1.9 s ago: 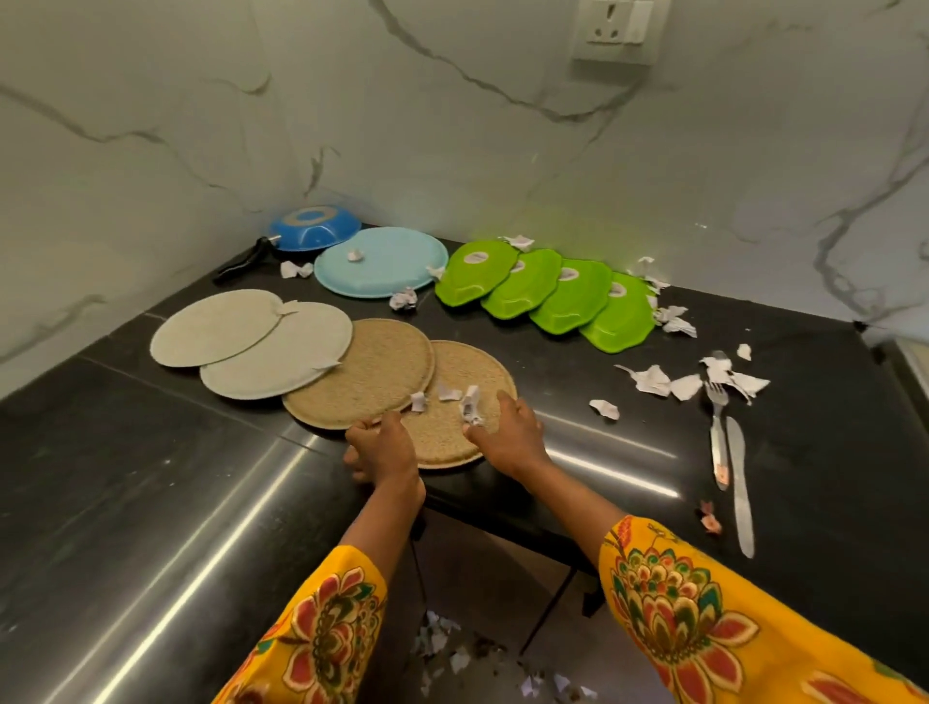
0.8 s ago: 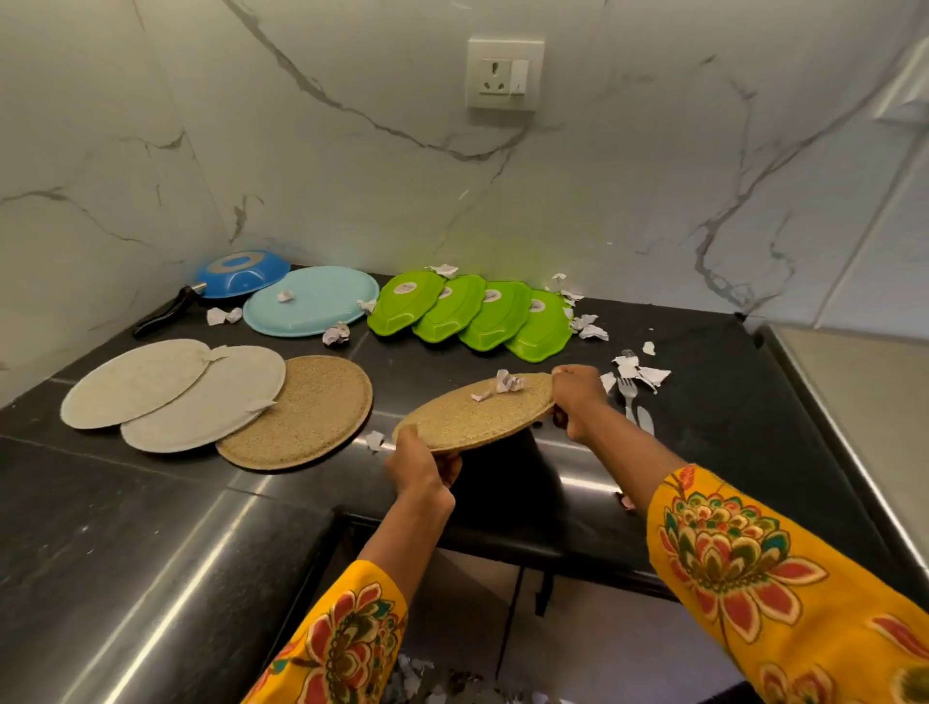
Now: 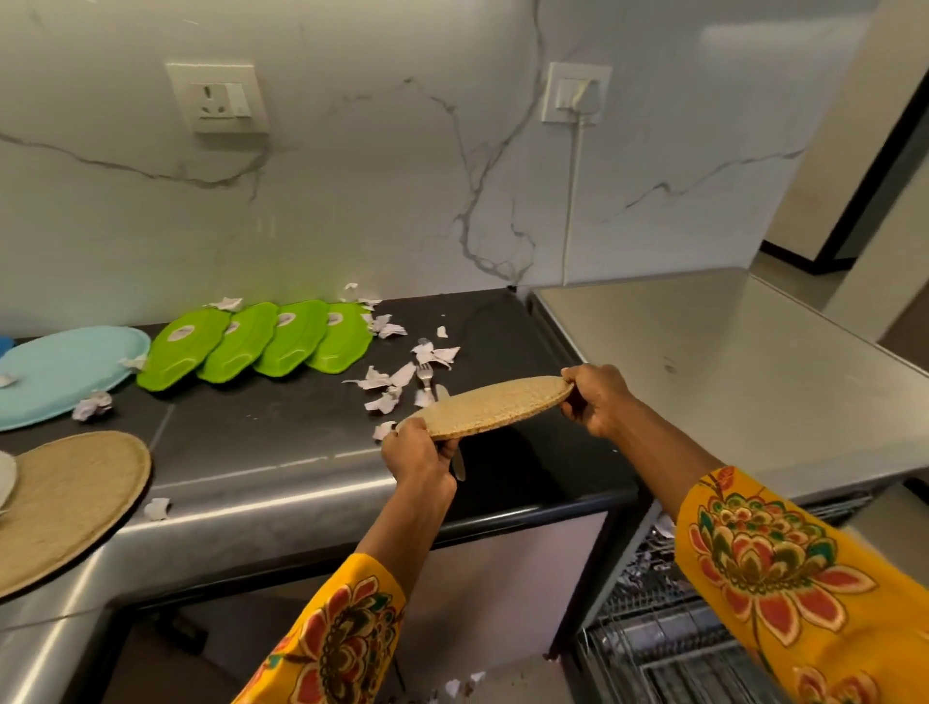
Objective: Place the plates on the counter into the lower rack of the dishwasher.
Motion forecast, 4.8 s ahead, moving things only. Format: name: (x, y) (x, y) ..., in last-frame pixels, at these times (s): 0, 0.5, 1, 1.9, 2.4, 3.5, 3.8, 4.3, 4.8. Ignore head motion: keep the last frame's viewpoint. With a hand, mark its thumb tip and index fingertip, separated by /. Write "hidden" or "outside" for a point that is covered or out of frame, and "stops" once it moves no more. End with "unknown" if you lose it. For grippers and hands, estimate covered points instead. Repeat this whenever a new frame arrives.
tan speckled plate: (486, 408) (689, 425) (858, 463) outside (884, 585) (827, 563) (806, 564) (795, 559) (816, 550)
left hand: (426, 428)/(425, 415) (596, 436)/(586, 415) (752, 449)/(732, 432) (900, 580)/(878, 560) (799, 580)/(780, 567) (748, 604)/(757, 595) (725, 616)/(733, 610) (723, 620)/(731, 614) (748, 603)/(757, 596)
right hand: (564, 379)/(563, 380) (731, 424)/(714, 412) (896, 466)/(880, 469) outside (850, 616)/(839, 636) (822, 594)/(817, 583) (805, 588)/(800, 576) (791, 581)/(791, 567) (816, 592)/(815, 579)

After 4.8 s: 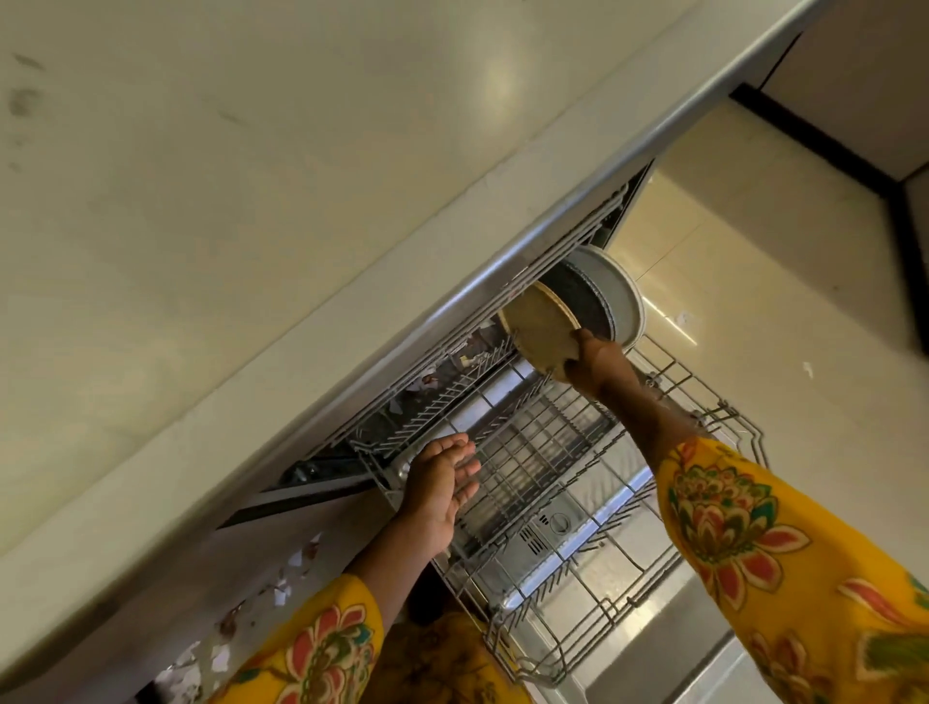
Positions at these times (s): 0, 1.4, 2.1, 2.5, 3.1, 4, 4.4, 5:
left hand: (462, 451)/(472, 437) outside unknown
right hand: (566, 362)/(571, 336) outside unknown

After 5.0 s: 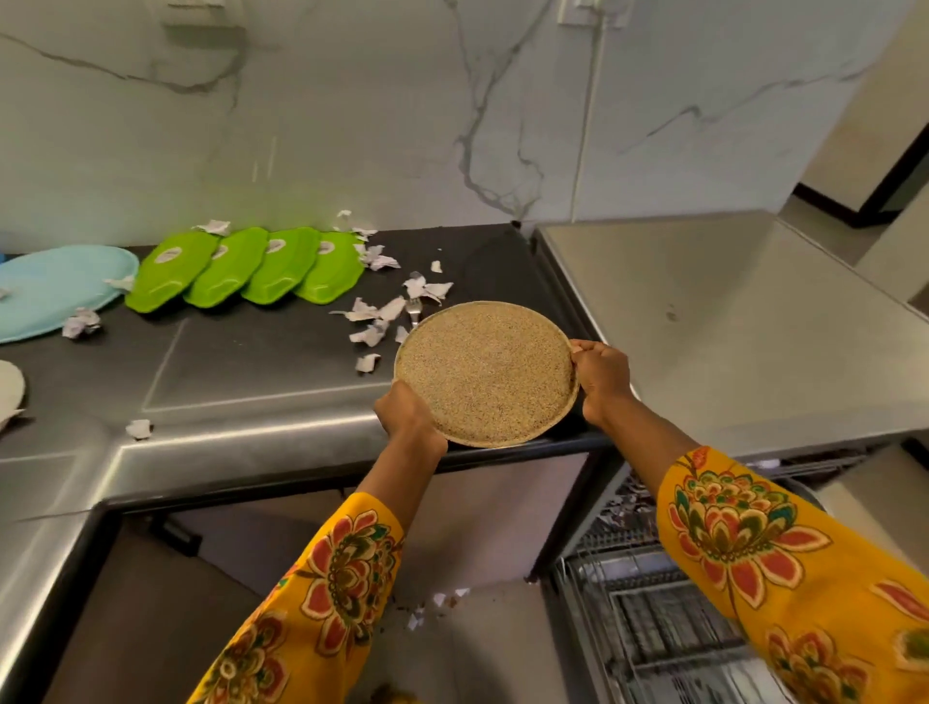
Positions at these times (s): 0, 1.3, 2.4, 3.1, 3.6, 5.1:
tan speckled plate: (486, 373) (843, 576) (756, 572) (760, 531) (736, 527) (740, 532)
left hand: (408, 388)/(419, 380) (741, 535)/(743, 528) (730, 544)/(719, 539) (706, 530)/(707, 532) (672, 533)/(675, 533) (686, 522)/(684, 523)
right hand: (572, 354)/(563, 347) outside (750, 603)/(760, 614) (779, 562)/(780, 550) (748, 536)/(749, 525) (712, 537)/(710, 529)

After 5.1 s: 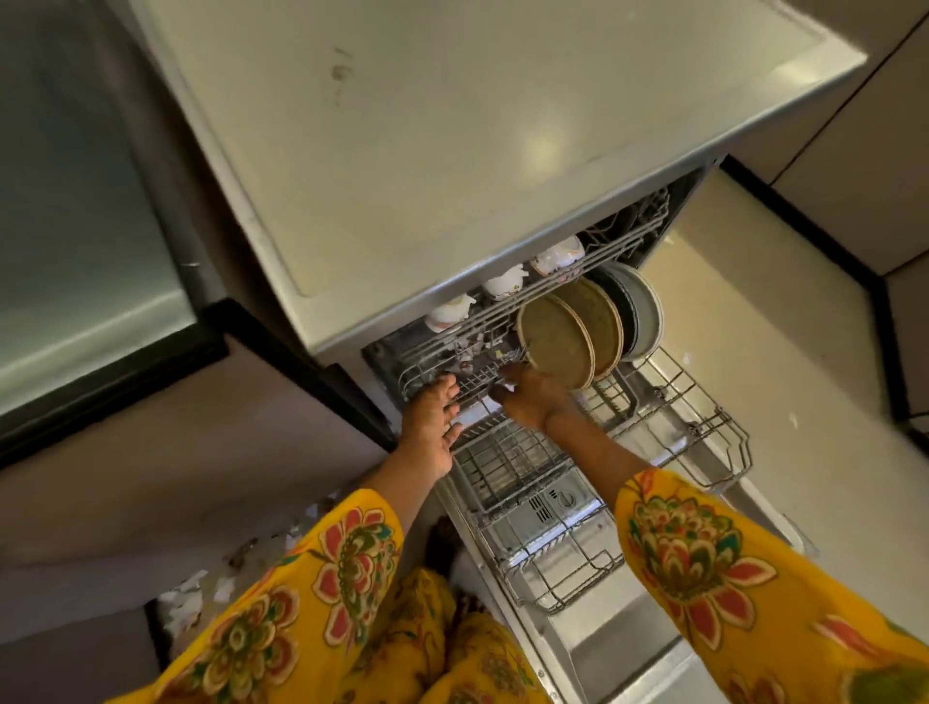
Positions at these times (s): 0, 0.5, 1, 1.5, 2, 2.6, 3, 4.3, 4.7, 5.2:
off-white plate: hidden hidden outside outside outside outside outside outside (368, 327) (575, 413)
left hand: (451, 381)/(459, 379) (158, 476)/(188, 460) outside outside unknown
right hand: (491, 385)/(498, 370) (191, 488)/(224, 477) outside outside outside outside outside (109, 251)/(99, 264) (523, 253)/(509, 280) (738, 378)/(706, 400)

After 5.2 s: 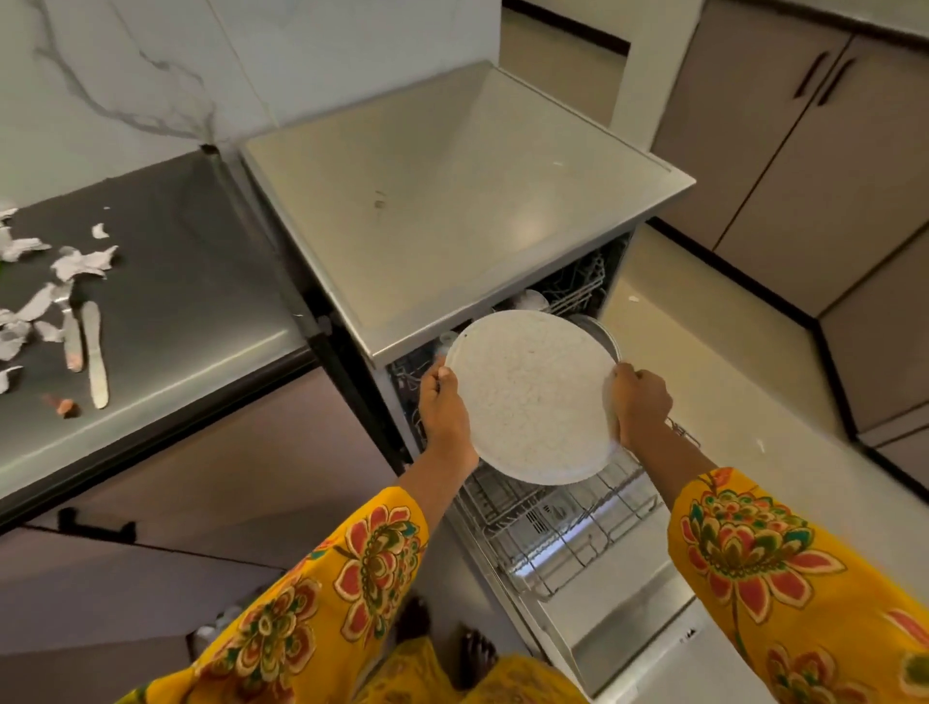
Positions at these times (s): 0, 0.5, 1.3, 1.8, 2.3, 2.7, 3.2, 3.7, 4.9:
off-white plate: (533, 396) (522, 419) (511, 390) (530, 374) (528, 384) (527, 381) (524, 375) (514, 388) (509, 385)
left hand: (447, 370)/(455, 361) (470, 400)/(467, 395) (492, 377)/(489, 375) (478, 388)/(484, 393) (468, 403)/(472, 408) (466, 410)/(470, 413) (474, 406)/(482, 406) (462, 417)/(469, 418) (459, 421)/(465, 423)
right hand: (626, 366)/(616, 386) (565, 428)/(574, 424) (534, 427)/(533, 408) (549, 397)/(553, 382) (544, 392)/(544, 380) (541, 385)/(543, 370) (534, 372)/(537, 359) (526, 389)/(525, 371) (516, 378)/(516, 365)

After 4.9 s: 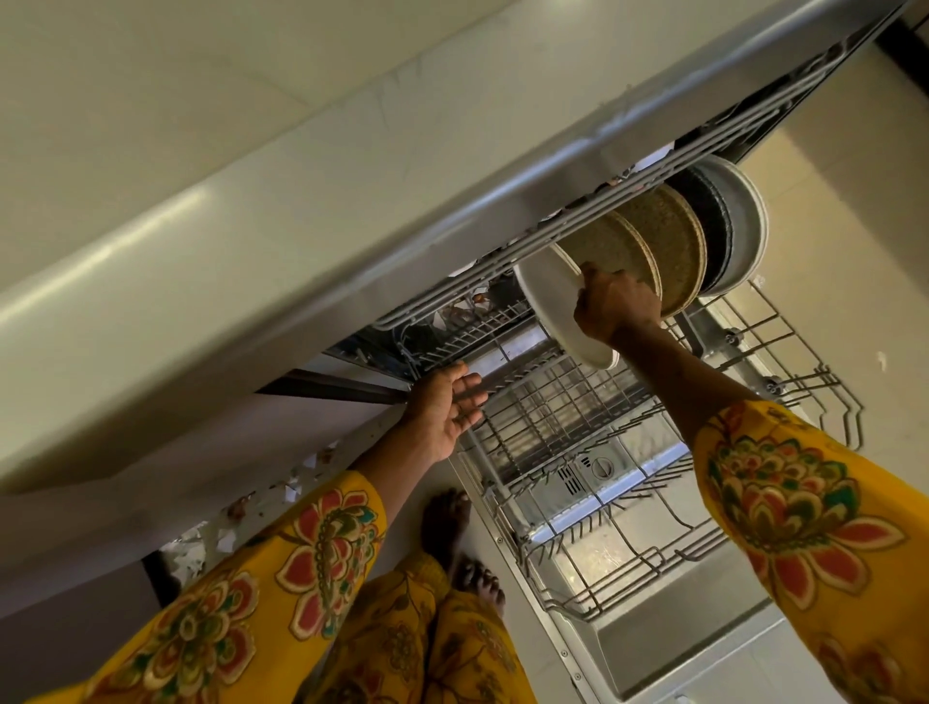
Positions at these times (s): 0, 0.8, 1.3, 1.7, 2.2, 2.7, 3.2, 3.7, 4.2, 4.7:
off-white plate: (565, 306) (549, 311) (549, 314) (543, 316) (526, 306) (514, 321) (514, 351) (514, 351) hidden hidden
left hand: (466, 370)/(478, 375) (454, 380)/(466, 386) (449, 388)/(462, 391) (447, 391)/(458, 395) (444, 391)/(455, 396) (445, 387)/(457, 387) (370, 431)/(391, 422) outside unknown
right hand: (578, 292)/(579, 261) (555, 305)/(557, 263) (558, 307)/(559, 271) (551, 309)/(552, 271) (545, 330)/(547, 306) (532, 358)/(544, 348) (422, 437)/(432, 432) outside unknown

